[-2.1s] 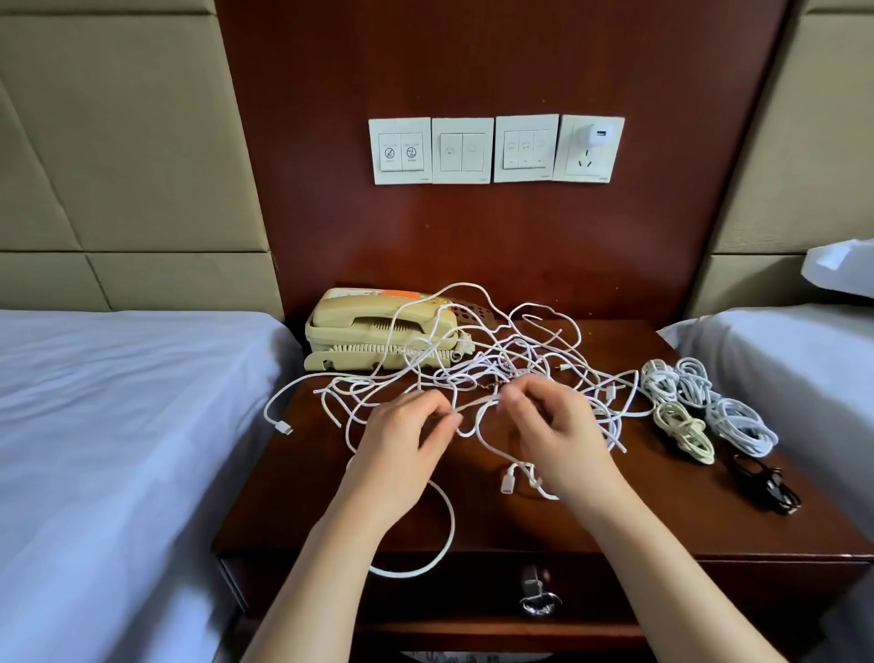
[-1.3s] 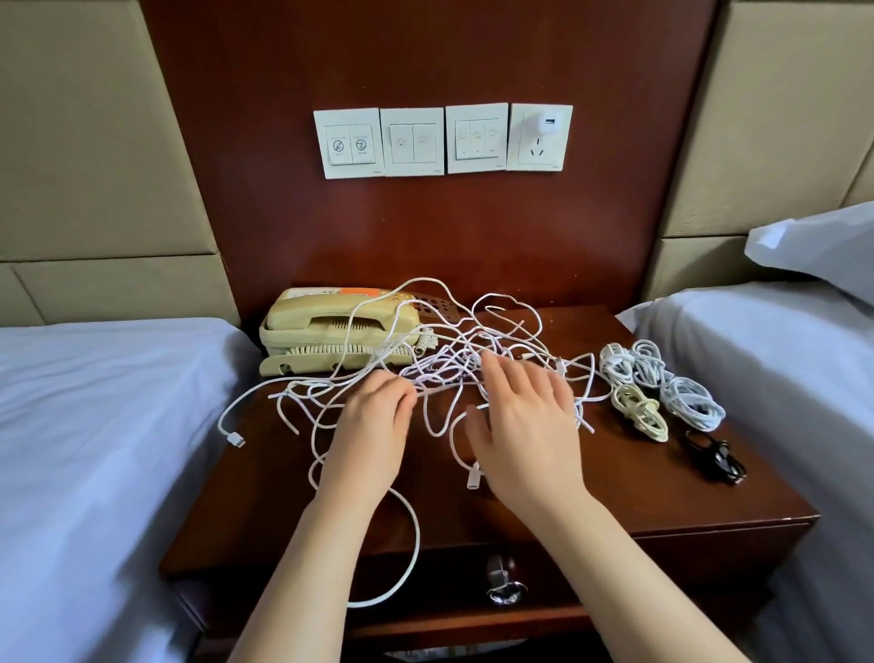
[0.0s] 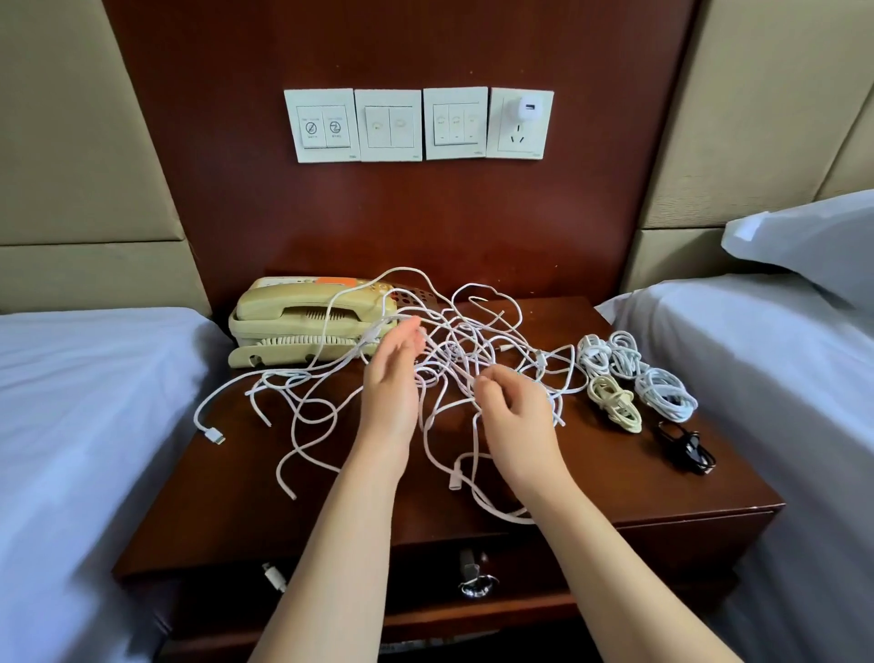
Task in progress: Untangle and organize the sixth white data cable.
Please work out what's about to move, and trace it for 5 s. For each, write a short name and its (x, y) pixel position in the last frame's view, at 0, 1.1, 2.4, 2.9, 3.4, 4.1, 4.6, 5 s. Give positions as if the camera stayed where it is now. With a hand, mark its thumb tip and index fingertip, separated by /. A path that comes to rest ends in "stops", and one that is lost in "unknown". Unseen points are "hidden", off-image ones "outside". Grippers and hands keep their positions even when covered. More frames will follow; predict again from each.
white data cable: (457, 376) (412, 410) (372, 469) (402, 412) (398, 433) (375, 418) (353, 446) (399, 423)
left hand: (411, 336)/(427, 313) (384, 386)/(376, 372) (337, 370)/(369, 385) (394, 389)/(400, 431) (404, 381)/(410, 452) (382, 377)/(381, 424) (326, 367)/(356, 395) (387, 381)/(415, 419)
right hand: (483, 377)/(490, 408) (421, 403)/(421, 397) (367, 481)/(388, 504) (400, 407)/(406, 429) (396, 396)/(422, 421) (405, 405)/(411, 446) (358, 485)/(389, 497) (399, 422)/(397, 426)

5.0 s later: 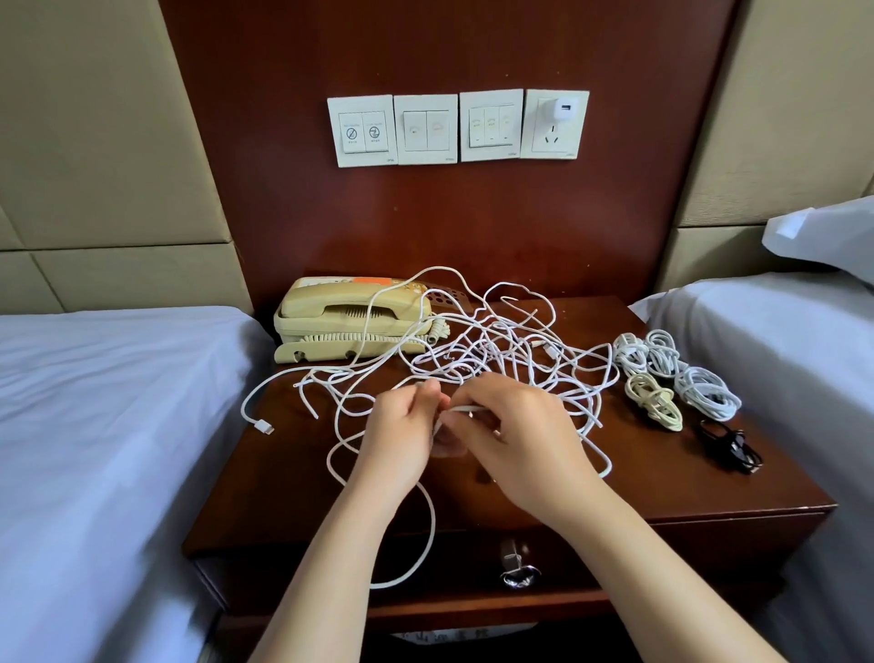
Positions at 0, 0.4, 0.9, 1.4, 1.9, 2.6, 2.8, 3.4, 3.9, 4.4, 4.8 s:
white data cable: (444, 416) (457, 428) (450, 427) (416, 421) (421, 423) (446, 437) (448, 445) (408, 372) (376, 346) (342, 367) (313, 359)
left hand: (430, 375)/(457, 412) (454, 371)/(481, 444) (462, 389)/(468, 448) (398, 364)/(434, 388) (396, 359)/(445, 393) (444, 370)/(468, 454) (460, 384)/(462, 458) (387, 363)/(385, 400) (331, 348)/(344, 372) (276, 362)/(293, 377) (297, 373)/(315, 389)
right hand: (447, 413)/(444, 418) (459, 390)/(469, 405) (461, 388)/(477, 435) (433, 458)/(438, 483) (435, 452)/(451, 469) (437, 434)/(467, 425) (440, 436)/(486, 424) (469, 382)/(476, 403) (485, 338)/(489, 354) (484, 419)/(482, 405) (488, 363)/(489, 370)

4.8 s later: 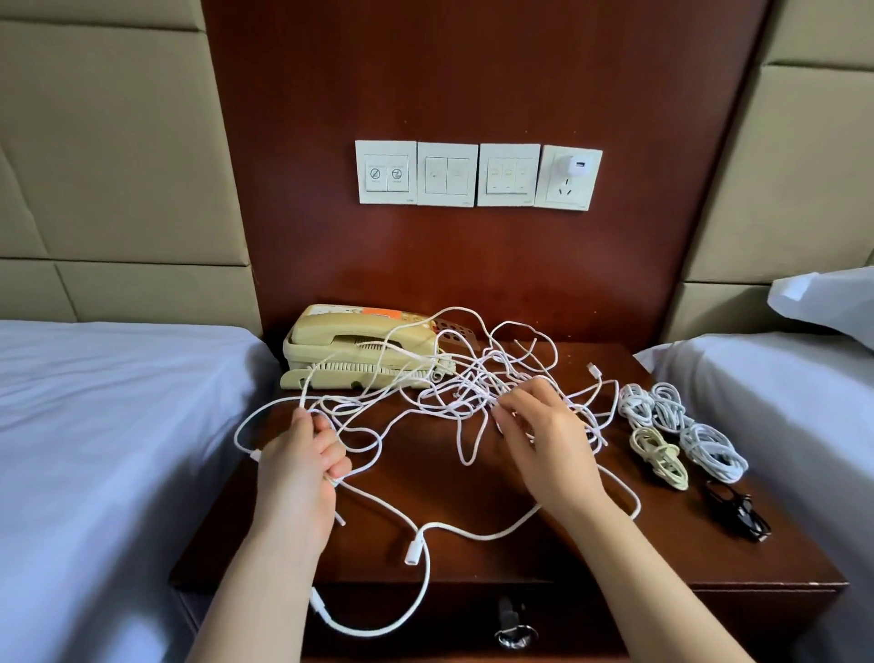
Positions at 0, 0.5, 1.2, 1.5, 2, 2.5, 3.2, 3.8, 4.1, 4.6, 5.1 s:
white data cable: (321, 390) (360, 369) (429, 424) (420, 448) (400, 457) (404, 453) (436, 472) (410, 441) (431, 459) (458, 467) (446, 478)
left hand: (303, 403)/(321, 421) (349, 391)/(359, 418) (430, 421)/(413, 471) (438, 420)/(425, 474) (397, 402)/(419, 429) (391, 404)/(423, 443) (454, 423)/(446, 498) (416, 405)/(417, 455) (442, 429)/(424, 478) (456, 420)/(450, 476) (440, 425)/(454, 468)
right hand: (494, 406)/(494, 413) (474, 408)/(476, 360) (460, 424)/(450, 377) (451, 428)/(454, 443) (411, 497)/(418, 519) (418, 447)/(428, 469) (448, 428)/(483, 469) (431, 456)/(439, 502) (448, 437)/(452, 486) (451, 435)/(464, 474) (445, 431)/(460, 478)

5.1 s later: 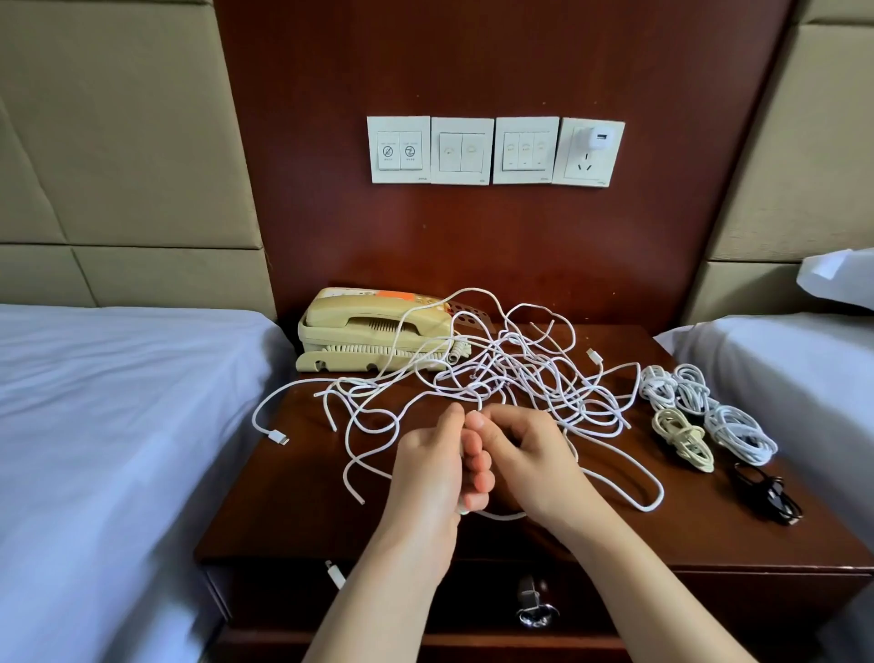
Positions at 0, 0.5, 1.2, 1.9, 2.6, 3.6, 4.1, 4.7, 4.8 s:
white data cable: (467, 458) (446, 462) (455, 435) (402, 427) (499, 460) (471, 431) (465, 436) (449, 425) (451, 425)
left hand: (459, 405)/(475, 447) (439, 403)/(444, 441) (416, 382)/(443, 437) (357, 379)/(376, 439) (478, 407)/(469, 466) (453, 389)/(455, 437) (449, 391)/(470, 436) (451, 417)/(443, 404) (452, 418)/(449, 403)
right hand: (465, 411)/(482, 457) (447, 416)/(455, 460) (477, 397)/(489, 450) (411, 494)/(425, 514) (487, 410)/(520, 453) (483, 417)/(493, 409) (475, 425)/(454, 411) (477, 427)/(457, 402) (481, 425)/(459, 404)

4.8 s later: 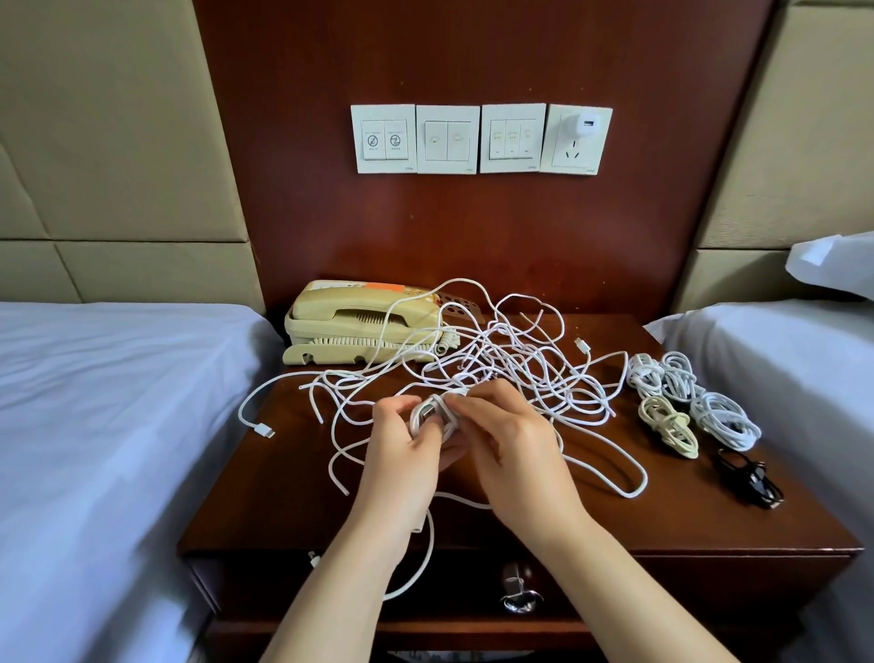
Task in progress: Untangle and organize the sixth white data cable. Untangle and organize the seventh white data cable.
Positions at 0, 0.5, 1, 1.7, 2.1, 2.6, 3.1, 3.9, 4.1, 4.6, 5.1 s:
white data cable: (434, 416) (433, 432) (436, 418) (471, 413) (517, 396) (613, 414) (708, 465) (730, 484) (719, 480) stops
white data cable: (560, 448) (560, 448) (560, 448) (560, 448) (560, 448) (560, 448) (560, 448) (560, 448) (560, 448) (461, 499) (408, 421)
left hand: (436, 409)/(433, 393) (427, 416)/(459, 418) (427, 407)/(466, 397) (470, 408)/(495, 397) (498, 389)/(526, 386) (595, 439)/(617, 409) (703, 477)/(677, 467) (711, 470)/(689, 457) (621, 440)/(622, 420) (432, 479)/(426, 433) (375, 410)/(389, 429)
right hand: (465, 415)/(442, 394) (459, 430)/(446, 405) (457, 416)/(458, 415) (491, 399)/(484, 401) (528, 389)/(523, 382) (604, 417)/(609, 401) (692, 461)/(690, 451) (705, 443)/(699, 445) (671, 432)/(663, 436) (464, 483)/(462, 468) (456, 414)/(455, 416)

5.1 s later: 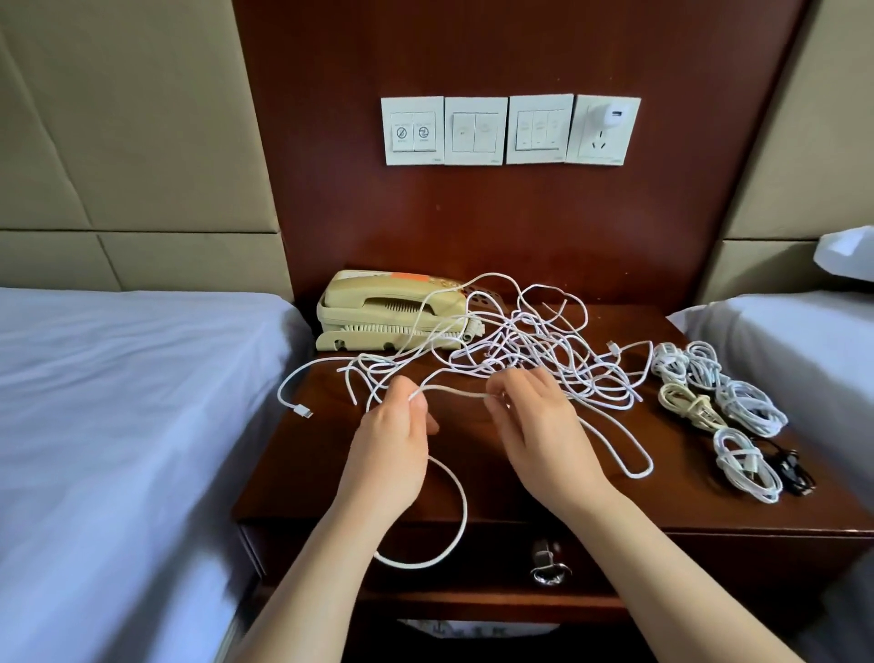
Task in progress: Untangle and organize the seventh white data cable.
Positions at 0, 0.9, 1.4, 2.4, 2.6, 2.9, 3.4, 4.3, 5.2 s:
white data cable: (462, 394) (429, 438) (452, 395) (484, 391) (461, 432) (448, 426) (485, 391) (443, 411) (486, 384)
left hand: (411, 391)/(424, 410) (401, 358)/(416, 374) (438, 359)/(469, 393) (471, 354)/(468, 391) (445, 352)/(452, 381) (432, 353)/(457, 385) (484, 365)/(493, 413) (425, 340)/(448, 371) (491, 367)/(475, 414)
right hand: (490, 396)/(488, 398) (433, 443)/(456, 452) (452, 374)/(461, 397) (476, 385)/(500, 424) (466, 435)/(470, 453) (464, 444)/(471, 466) (488, 362)/(512, 380) (448, 447)/(467, 457) (486, 354)/(501, 380)

